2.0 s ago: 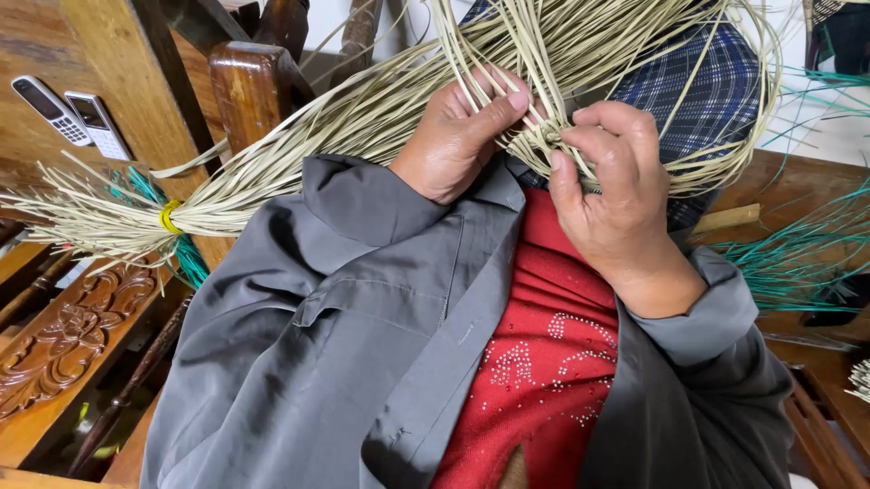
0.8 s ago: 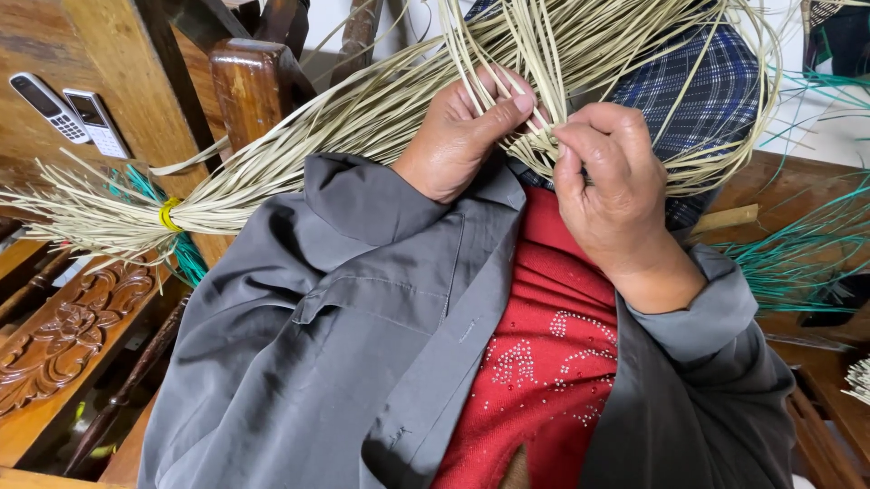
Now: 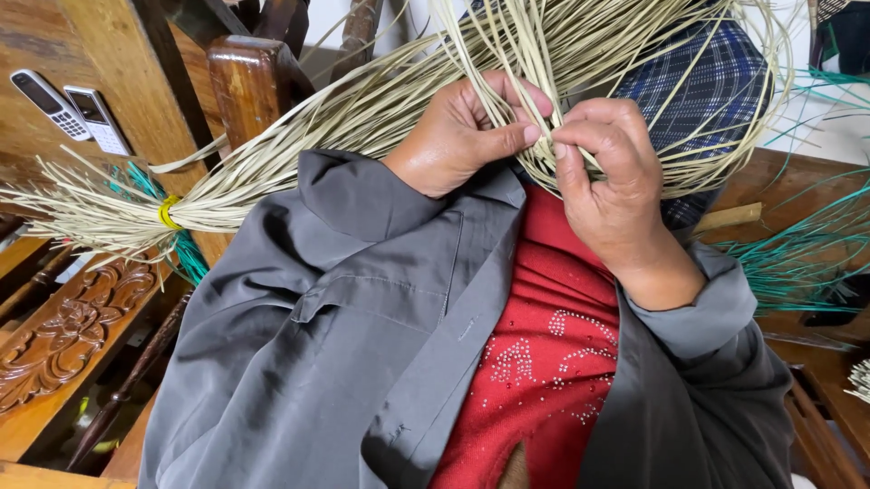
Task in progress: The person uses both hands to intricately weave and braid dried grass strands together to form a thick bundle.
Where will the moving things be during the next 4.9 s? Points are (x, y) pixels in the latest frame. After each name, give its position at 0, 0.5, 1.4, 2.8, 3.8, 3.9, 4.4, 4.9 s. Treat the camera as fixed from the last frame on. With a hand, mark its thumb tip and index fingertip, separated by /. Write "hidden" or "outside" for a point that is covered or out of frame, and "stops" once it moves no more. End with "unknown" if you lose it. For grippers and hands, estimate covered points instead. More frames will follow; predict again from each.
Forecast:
partly woven bunch of dried grass strands: (545, 140) (543, 152) (538, 147) (541, 147) (537, 155) stops
left hand: (533, 139)/(544, 110) (531, 148)/(542, 128) (514, 128)/(542, 103) (530, 150)/(535, 147) (520, 157)/(530, 153) (524, 157)/(532, 152) (516, 148)/(526, 161) (505, 162)/(507, 150)
right hand: (556, 147)/(557, 133) (553, 157)/(552, 147) (547, 155)/(547, 143) (547, 147)/(551, 137) (541, 161)/(544, 149) (542, 165)/(544, 152) (546, 163)/(545, 150) (548, 155)/(550, 141)

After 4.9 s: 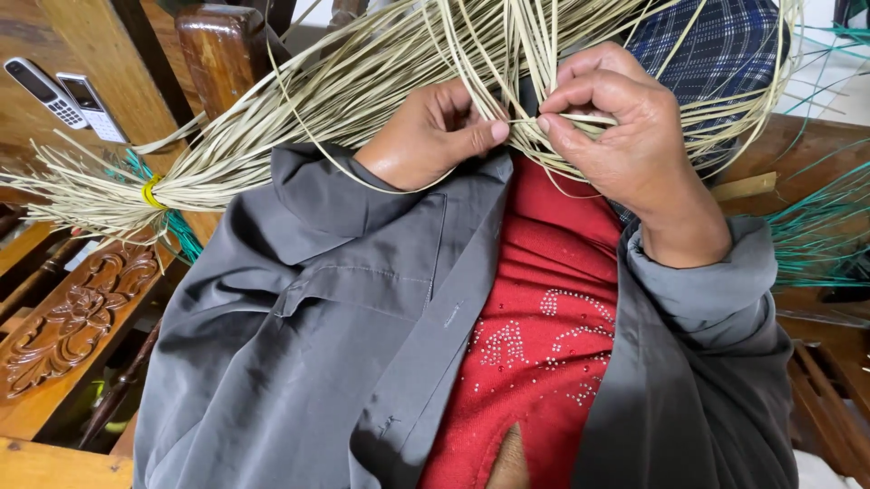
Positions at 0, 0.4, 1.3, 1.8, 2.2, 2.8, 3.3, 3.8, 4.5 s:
partly woven bunch of dried grass strands: (527, 129) (532, 129) (537, 125) (534, 120) (541, 121) (543, 115) (539, 117) (539, 121) (524, 117)
left hand: (501, 136)/(502, 124) (497, 135)/(478, 141) (508, 119)/(501, 125) (510, 109)/(513, 105) (516, 112)/(527, 107) (506, 105)/(515, 103) (509, 101)/(521, 103) (465, 77)/(508, 89) (513, 94)/(544, 89)
right hand: (546, 126)/(547, 111) (555, 119)/(553, 109) (566, 121)/(553, 108) (557, 124)/(551, 99) (563, 123)/(552, 102) (550, 140)/(581, 90) (526, 169)/(568, 109) (564, 151)/(581, 102) (532, 156)/(537, 114)

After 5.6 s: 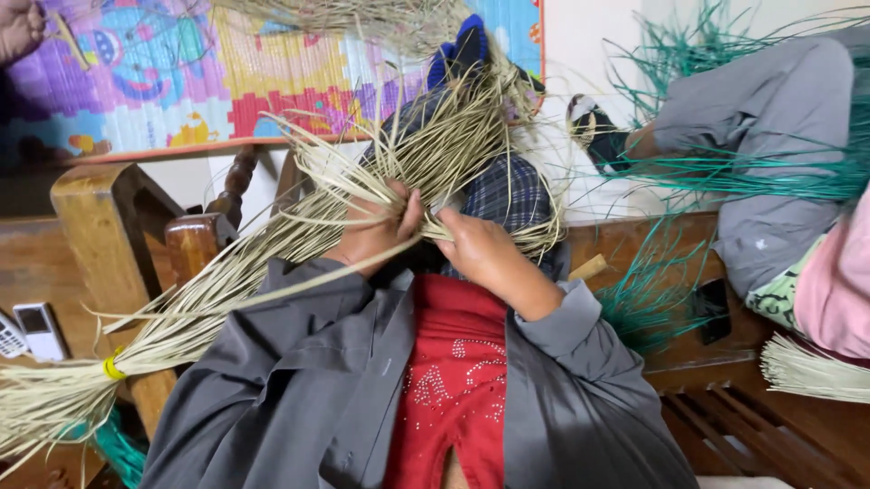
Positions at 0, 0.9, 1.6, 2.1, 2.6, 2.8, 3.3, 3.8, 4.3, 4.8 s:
partly woven bunch of dried grass strands: (427, 223) (427, 207) (447, 236) (445, 186) (439, 189) (437, 190) (439, 192) (440, 188) (445, 187) (447, 191)
left hand: (421, 197)/(406, 204) (412, 175)/(406, 186) (442, 218)/(427, 224) (398, 177)/(386, 136) (422, 201)/(423, 198) (415, 193)/(419, 196) (424, 197)/(420, 203) (430, 192)/(432, 187) (435, 195)/(438, 182) (436, 192)/(440, 191)
right hand: (443, 244)/(445, 224) (564, 288)/(566, 271) (462, 255)/(437, 228) (444, 212)/(449, 215) (426, 213)/(427, 212) (426, 220)/(424, 210) (425, 221)/(423, 209) (421, 215)/(417, 200) (459, 191)/(427, 184) (440, 213)/(425, 185)

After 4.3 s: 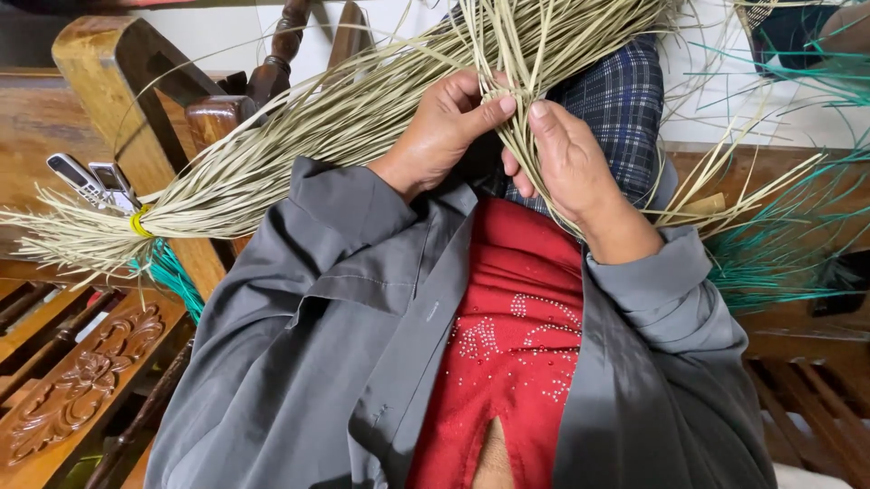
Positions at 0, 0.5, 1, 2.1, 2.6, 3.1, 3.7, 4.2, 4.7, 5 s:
partly woven bunch of dried grass strands: (522, 98) (523, 103) (525, 107) (501, 146) (499, 147) (499, 140) (523, 114) stops
left hand: (506, 107)/(514, 89) (508, 102)/(514, 102) (513, 106)/(520, 111) (456, 82)/(528, 103) (494, 68)/(510, 97) (475, 56)/(507, 88) (497, 119)/(504, 109) (490, 99)/(507, 112) (495, 115)/(501, 127) (489, 108)/(496, 119)
right hand: (540, 104)/(499, 92) (509, 132)/(496, 93) (525, 122)/(501, 98) (498, 177)/(485, 156) (499, 174)/(534, 162) (509, 163)/(537, 143) (525, 141)/(557, 124) stops

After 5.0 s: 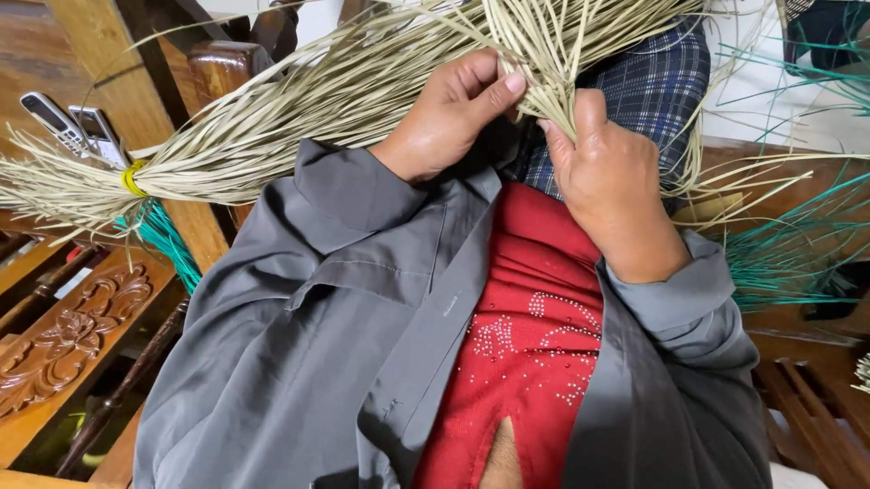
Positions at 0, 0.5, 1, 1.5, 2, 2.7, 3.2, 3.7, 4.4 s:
left hand: (517, 84)/(521, 98) (523, 100)/(536, 92) (535, 101)/(536, 92) (529, 86)/(538, 73) (526, 77)/(543, 81) (539, 107)/(542, 86) (542, 120)/(544, 108) (539, 121)/(539, 113) (537, 111)/(543, 113)
right hand: (548, 119)/(584, 107) (546, 122)/(582, 103) (543, 131)/(579, 107) (552, 126)/(570, 106) (554, 123)/(566, 114) (568, 114)/(581, 144) (572, 118)/(578, 148) stops

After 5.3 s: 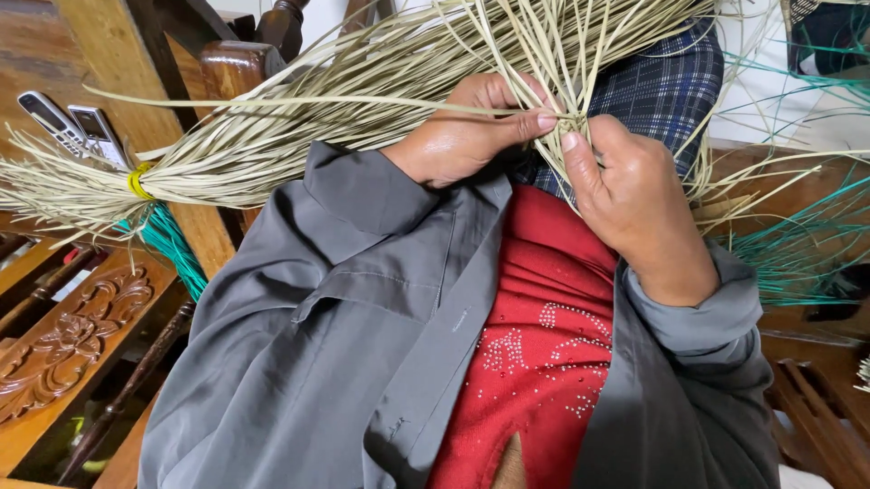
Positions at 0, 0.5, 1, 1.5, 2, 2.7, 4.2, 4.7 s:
right hand: (571, 138)/(592, 162) (567, 143)/(590, 164) (572, 144)/(601, 111) (583, 136)/(583, 120) (574, 134)/(587, 130) (570, 142)/(579, 131) (562, 150)/(568, 130) (579, 138)/(581, 129)

